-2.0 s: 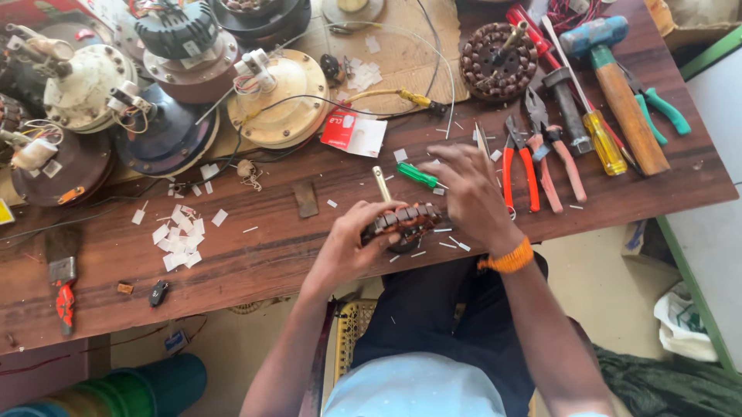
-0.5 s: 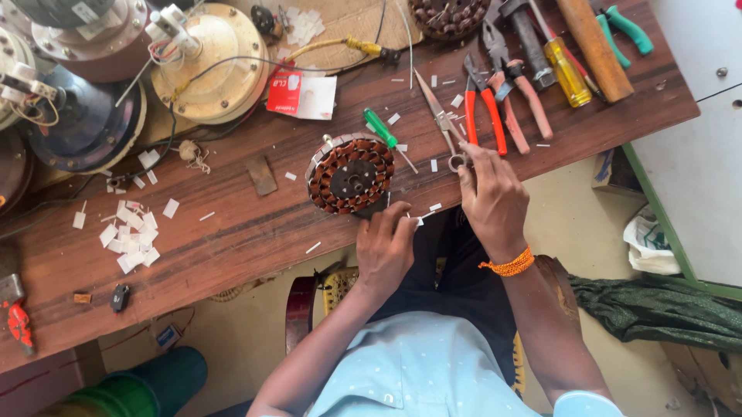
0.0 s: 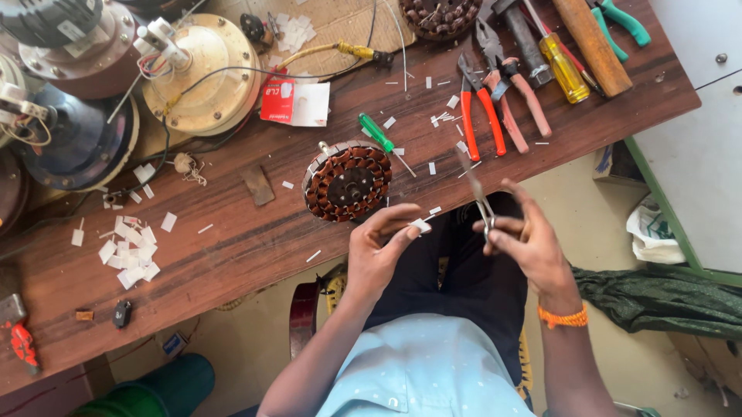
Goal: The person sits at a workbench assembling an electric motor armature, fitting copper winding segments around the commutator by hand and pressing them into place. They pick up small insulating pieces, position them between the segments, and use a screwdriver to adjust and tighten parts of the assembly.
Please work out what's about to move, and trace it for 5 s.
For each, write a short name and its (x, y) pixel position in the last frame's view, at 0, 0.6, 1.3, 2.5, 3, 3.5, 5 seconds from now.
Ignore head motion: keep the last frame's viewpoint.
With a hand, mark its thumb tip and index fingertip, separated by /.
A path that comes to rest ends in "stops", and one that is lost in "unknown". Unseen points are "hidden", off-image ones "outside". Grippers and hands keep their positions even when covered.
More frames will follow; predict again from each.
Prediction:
steel scissors: (480, 199) (462, 262) (474, 248) (448, 255) (458, 151) (431, 123) (431, 123)
small white insulating piece: (421, 227) (446, 227) (422, 205) (427, 216) (418, 221) (412, 200) (394, 172)
left hand: (417, 231)/(417, 214) (440, 224)/(444, 222) (419, 211)/(417, 209) (422, 213)/(424, 211) (407, 221)/(407, 221) (405, 203)/(401, 202) (388, 187)/(384, 172)
right hand: (491, 233)/(498, 187) (463, 316)/(444, 284) (470, 299)/(456, 270) (455, 303)/(440, 284) (469, 188)/(481, 161) (418, 205)/(413, 190) (404, 170)/(402, 163)

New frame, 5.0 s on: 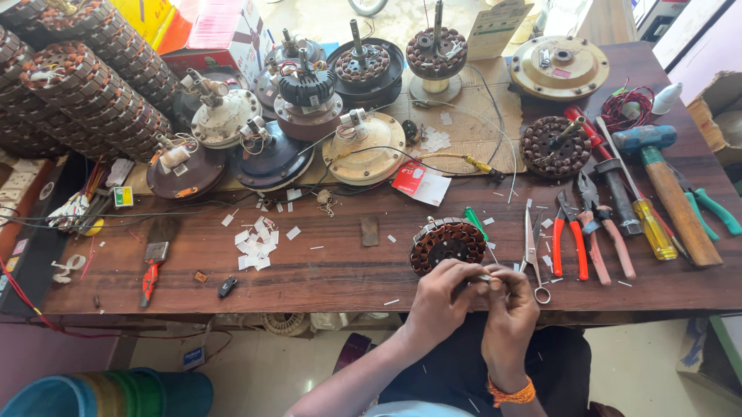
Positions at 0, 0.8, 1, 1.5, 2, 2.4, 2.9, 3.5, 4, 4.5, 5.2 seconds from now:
copper-wound motor armature with shaft: (448, 246) (448, 246) (448, 246) (448, 246) (448, 246) (448, 246) (448, 246) (451, 248) (450, 251) (449, 254) (459, 260)
small white insulating piece: (487, 278) (487, 287) (486, 297) (482, 292) (473, 298) (482, 325) (490, 309) (462, 229) (472, 258) (465, 261) (469, 270)
left hand: (480, 288)/(481, 275) (483, 289)/(485, 280) (482, 296)/(484, 289) (471, 292)/(473, 290) (465, 300)/(471, 288) (479, 334)/(478, 316) (480, 323)/(484, 296) (453, 253)/(449, 224) (456, 269)/(461, 237) (457, 269)/(465, 240) (464, 278)/(471, 250)
right hand: (494, 280)/(493, 274) (489, 289)/(496, 284) (487, 302)/(495, 296) (490, 294)/(488, 286) (477, 302)/(480, 293) (491, 323)/(489, 322) (504, 321)/(500, 316) (471, 226)/(469, 221) (478, 251)/(482, 251) (472, 257)/(473, 253) (478, 272)/(479, 265)

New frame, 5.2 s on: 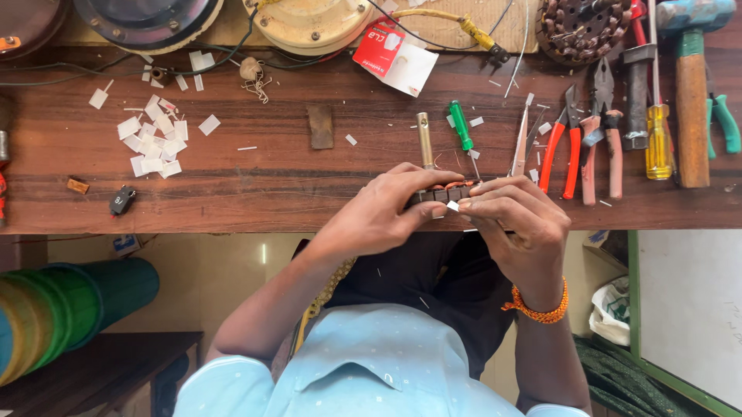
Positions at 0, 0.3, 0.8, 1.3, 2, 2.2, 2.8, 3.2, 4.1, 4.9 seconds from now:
copper-wound motor armature with shaft: (443, 193) (450, 197) (451, 198) (452, 190) (435, 206) (433, 204) (435, 207) (436, 206) (428, 211) (423, 212)
small white insulating piece: (453, 206) (453, 212) (447, 211) (443, 200) (440, 220) (438, 218) (438, 222) (442, 223) hidden hidden
left hand: (444, 213)/(457, 175) (445, 219)/(455, 183) (449, 220)/(454, 180) (439, 219)/(454, 176) (442, 222)/(430, 192) (444, 221)/(430, 191) (446, 225)/(429, 194) (447, 225)/(431, 196) (439, 241)/(438, 203) (418, 238)/(420, 207)
right hand: (463, 207)/(468, 203) (465, 217)/(463, 210) (465, 225)/(450, 213) (461, 212)/(449, 199) (441, 223)/(455, 189) (441, 214)/(454, 186) (440, 220)/(452, 192) (443, 220)/(455, 195) (435, 234)/(444, 193) (427, 241)/(437, 197)

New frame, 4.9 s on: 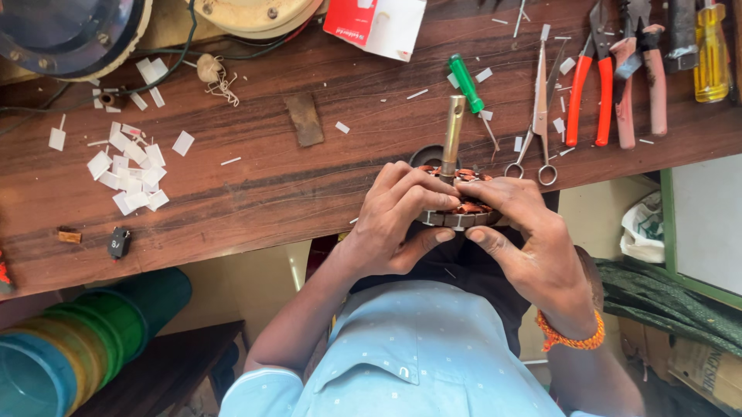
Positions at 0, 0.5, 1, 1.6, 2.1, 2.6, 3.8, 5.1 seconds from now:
copper-wound motor armature with shaft: (453, 202) (449, 204) (451, 201) (451, 198) (454, 195) (452, 188) (452, 161) (448, 189)
small green screwdriver: (470, 91) (470, 91) (470, 91) (470, 91) (470, 91) (470, 91) (470, 91) (491, 231)
left hand: (454, 235)/(451, 202) (454, 237)/(449, 203) (457, 231)/(450, 195) (464, 236)/(447, 205) (466, 231)/(447, 202) (452, 225)/(436, 161) (444, 175)/(432, 100) (444, 239)/(457, 156)
right hand: (464, 236)/(468, 184) (462, 237)/(459, 186) (455, 224)/(468, 182) (461, 228)/(468, 187) (463, 225)/(465, 189) (475, 210)/(484, 152) (518, 113)/(499, 96) (495, 215)/(470, 205)

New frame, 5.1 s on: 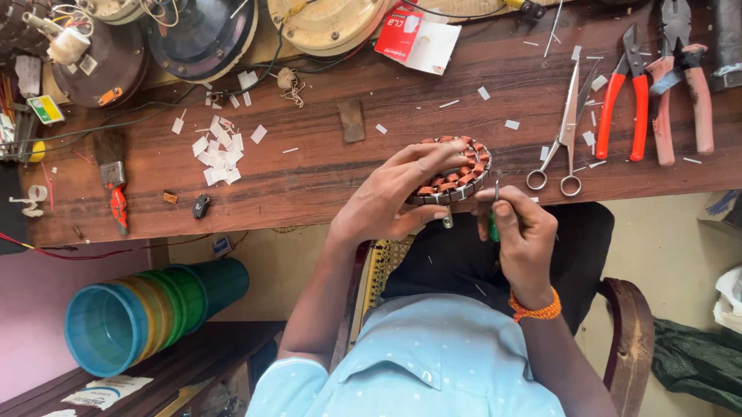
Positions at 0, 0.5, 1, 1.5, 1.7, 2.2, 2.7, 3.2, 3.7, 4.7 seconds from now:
copper-wound motor armature with shaft: (450, 170) (452, 160) (459, 126) (459, 122) (459, 120) (461, 117) (462, 119) (463, 118) (461, 115) (456, 123)
small green screwdriver: (495, 220) (493, 210) (482, 211) (469, 184) (466, 174) (467, 169) (467, 168) (470, 162) (499, 185) (542, 67)
left hand: (446, 220)/(457, 139) (432, 186)/(451, 156) (448, 179)/(450, 112) (447, 160)/(456, 114) (452, 159)/(457, 114) (455, 158)/(456, 112) (455, 161)/(455, 115) (455, 155)/(462, 109) (459, 163)/(456, 100) (437, 155)/(438, 88)
right hand: (500, 205)/(482, 199) (499, 187)/(484, 184) (484, 189)/(468, 186) (471, 182)/(464, 168) (465, 177)/(460, 157) (464, 174)/(463, 151) (464, 176)/(467, 152) (467, 168)/(466, 148) (489, 174)/(491, 155) (463, 43)/(454, 35)

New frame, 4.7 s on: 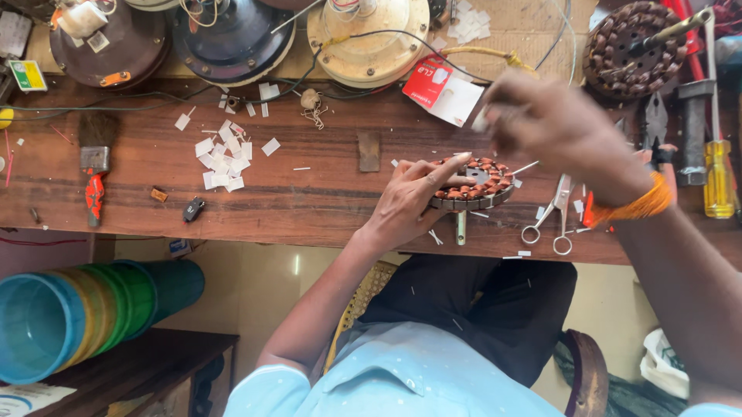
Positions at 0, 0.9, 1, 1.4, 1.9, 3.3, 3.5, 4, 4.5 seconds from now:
small white insulating piece: (492, 115) (520, 213) (502, 214) (476, 205) (471, 198) (475, 184) (476, 191) stops
left hand: (444, 207)/(463, 153) (483, 206)/(468, 125) (479, 207)/(469, 129) (464, 195)/(466, 129) (463, 188)/(483, 149) (473, 210)/(478, 141) (473, 194)/(488, 154) (470, 197)/(480, 167) (470, 199)/(479, 171)
right hand: (492, 121)/(485, 112) (527, 204)/(532, 206) (507, 204)/(515, 208) (482, 198)/(487, 202) (476, 195)/(485, 193) (488, 187)/(488, 176) (489, 192)/(491, 184) (489, 198)/(483, 188) (494, 201)/(479, 190)

